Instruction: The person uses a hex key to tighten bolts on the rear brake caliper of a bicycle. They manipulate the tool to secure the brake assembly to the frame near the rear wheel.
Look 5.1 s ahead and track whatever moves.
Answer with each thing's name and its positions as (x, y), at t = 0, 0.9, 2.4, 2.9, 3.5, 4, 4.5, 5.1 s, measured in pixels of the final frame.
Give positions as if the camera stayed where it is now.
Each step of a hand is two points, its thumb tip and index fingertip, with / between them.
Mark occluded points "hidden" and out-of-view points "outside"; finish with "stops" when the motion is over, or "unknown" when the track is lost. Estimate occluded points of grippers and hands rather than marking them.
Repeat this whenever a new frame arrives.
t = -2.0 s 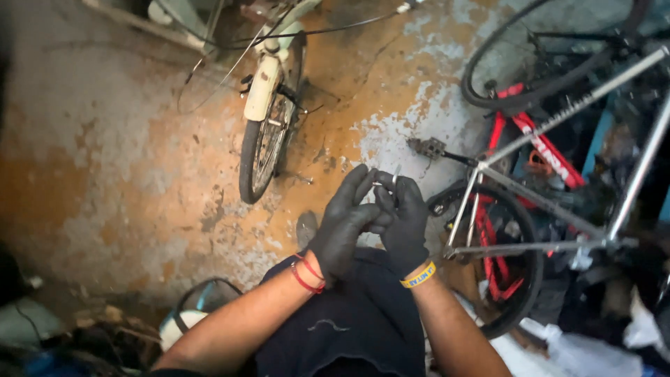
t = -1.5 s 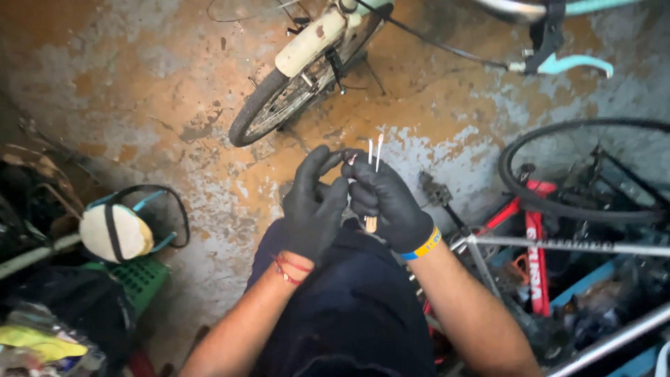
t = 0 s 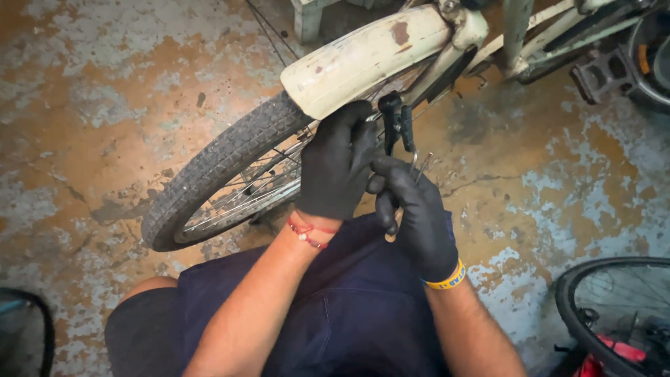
left hand: (367, 124)/(366, 107) (382, 113)/(381, 96) (380, 116)/(387, 104) (382, 117)/(384, 102) (379, 119)/(379, 102) (382, 115)/(388, 102) (386, 116)/(370, 115) (378, 125)/(362, 121)
right hand: (388, 164)/(367, 172) (400, 174)/(378, 167) (397, 171)/(376, 164) (396, 168)/(376, 161) (400, 165)/(375, 160) (397, 169)/(376, 161) stops

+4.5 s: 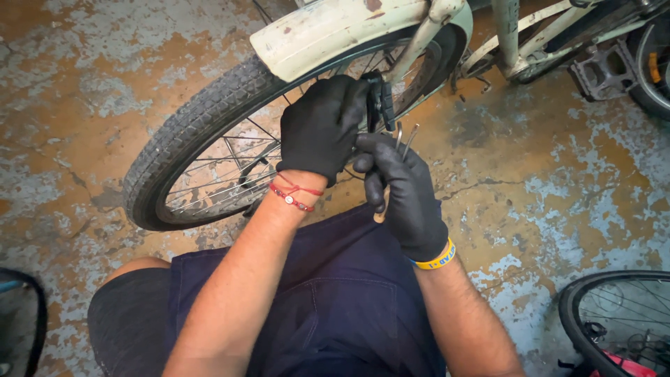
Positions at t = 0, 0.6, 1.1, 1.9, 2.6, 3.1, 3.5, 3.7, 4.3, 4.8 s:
silver hex key: (398, 139) (397, 142) (391, 146) hidden hidden (345, 166) (305, 134) (301, 121) (312, 104) (307, 111)
small wooden-handled screwdriver: (393, 178) (392, 180) (391, 189) (355, 200) (328, 208) stops
left hand: (368, 95)/(354, 95) (361, 105)/(347, 102) (354, 104)/(345, 119) (349, 207)/(341, 216) (330, 204)/(321, 210) (330, 200)/(333, 185) (288, 150)/(293, 129) (280, 137)/(286, 114) (290, 123)/(287, 96) (297, 137)/(290, 134)
right hand: (378, 146)/(359, 142) (378, 147)/(359, 148) (383, 150)/(355, 163) (346, 195)/(350, 203) (353, 195)/(359, 195) (302, 174)/(298, 184) (318, 109)/(308, 114) (320, 96)/(300, 103) (324, 87)/(308, 90) (329, 87)/(316, 100)

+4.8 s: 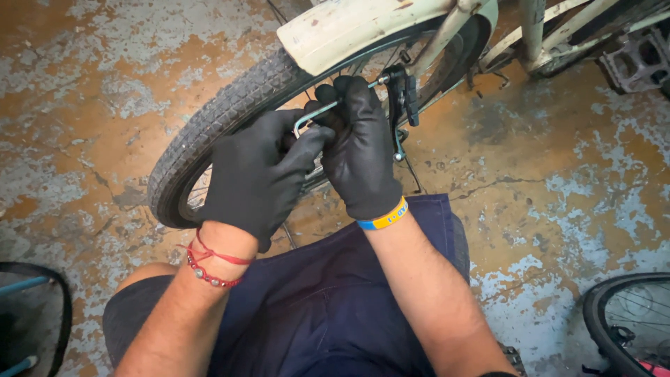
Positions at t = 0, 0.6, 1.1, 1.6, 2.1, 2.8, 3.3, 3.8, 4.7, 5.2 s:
silver hex key: (330, 106) (327, 109) (330, 107) (330, 119) (328, 114) (336, 109) (330, 120) (331, 121) (334, 114) (337, 120)
left hand: (321, 131)/(313, 129) (308, 114)/(304, 138) (318, 129)/(315, 148) (321, 123)/(290, 170) (322, 136)/(330, 149) (315, 148)/(319, 122) (320, 142)/(302, 116) (328, 155)/(314, 136) (326, 156)/(329, 158) (321, 137)/(326, 147)
right hand: (352, 81)/(339, 94) (356, 71)/(341, 83) (366, 81)/(355, 82) (365, 83)/(356, 87) (357, 80)/(349, 86) (365, 77)/(354, 77) (372, 74)/(357, 83) (370, 75)/(356, 79) (370, 69)/(353, 78) (366, 70)/(358, 82)

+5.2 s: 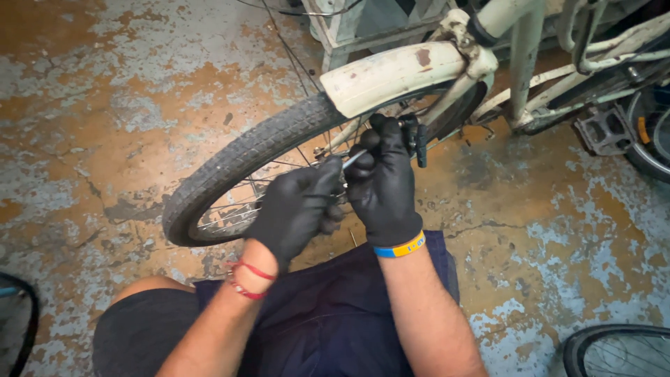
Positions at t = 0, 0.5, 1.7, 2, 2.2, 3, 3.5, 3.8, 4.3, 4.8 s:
silver hex key: (355, 158) (350, 155) (350, 156) (356, 145) (354, 149) (348, 152) (351, 152) (354, 142) (359, 148) (352, 152)
left hand: (340, 172)/(341, 181) (352, 178)/(352, 184) (342, 178)/(315, 158) (338, 169)/(344, 149) (341, 166)/(341, 180) (352, 177)/(332, 139) (328, 161)/(320, 150) (335, 150)/(329, 164) (349, 152)/(346, 153) (349, 160)/(355, 186)
right hand: (384, 118)/(376, 127) (378, 116)/(365, 127) (383, 123)/(371, 120) (378, 117)/(367, 115) (379, 119)/(368, 120) (378, 119)/(370, 119) (384, 121)/(372, 121) (387, 116)/(373, 116) (391, 114)/(378, 124) (385, 110)/(373, 134)

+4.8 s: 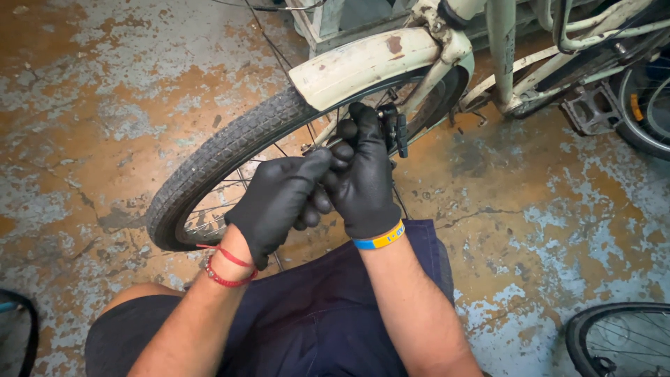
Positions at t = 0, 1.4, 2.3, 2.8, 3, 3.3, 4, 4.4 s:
silver hex key: (331, 148) (336, 132) (344, 133) (339, 141) (335, 148) (334, 142) (330, 131) (342, 140)
black brake arm with pad: (395, 131) (411, 123) (405, 133) stops
left hand: (327, 156)/(336, 182) (309, 162)/(303, 143) (319, 141)/(322, 160) (328, 157)/(323, 136) (313, 154)/(298, 147) (315, 136)/(321, 162) (326, 151)/(326, 174) (328, 158)/(318, 176)
right hand: (361, 103)/(351, 127) (420, 161)/(423, 141) (470, 178)/(420, 149) (354, 123)/(327, 134) (347, 125)/(328, 137) (347, 122)/(326, 130) (345, 112)/(325, 117) (359, 115)/(340, 125)

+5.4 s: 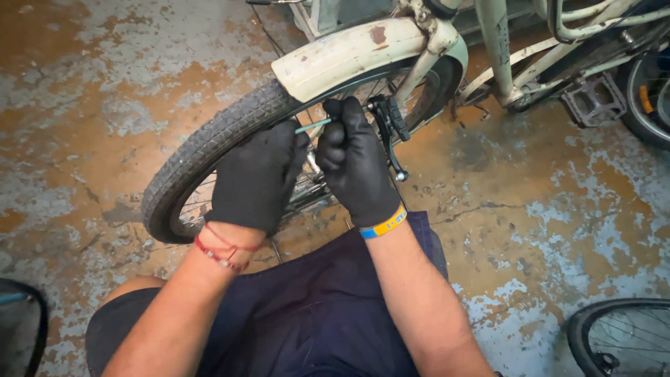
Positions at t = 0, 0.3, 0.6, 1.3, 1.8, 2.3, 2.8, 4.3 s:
silver hex key: (319, 124) (321, 133) (324, 129) (332, 125) (333, 130) (313, 196) (334, 219) hidden
black brake arm with pad: (389, 128) (389, 128) (389, 128) (394, 107) (396, 98) (389, 129) (389, 129) (383, 128)
left hand: (308, 143)/(294, 139) (309, 162)/(295, 158) (308, 160)/(293, 154) (316, 156)/(306, 152) (320, 157)/(309, 158) (303, 212)/(309, 214) (344, 223)/(336, 226) (364, 223)/(361, 216)
right hand: (348, 101)/(328, 107) (349, 106)/(330, 111) (359, 126)/(333, 122) (415, 124)/(404, 144) (421, 96)/(411, 128) (376, 190)/(378, 184) (341, 236)/(339, 230) (382, 187)/(380, 178)

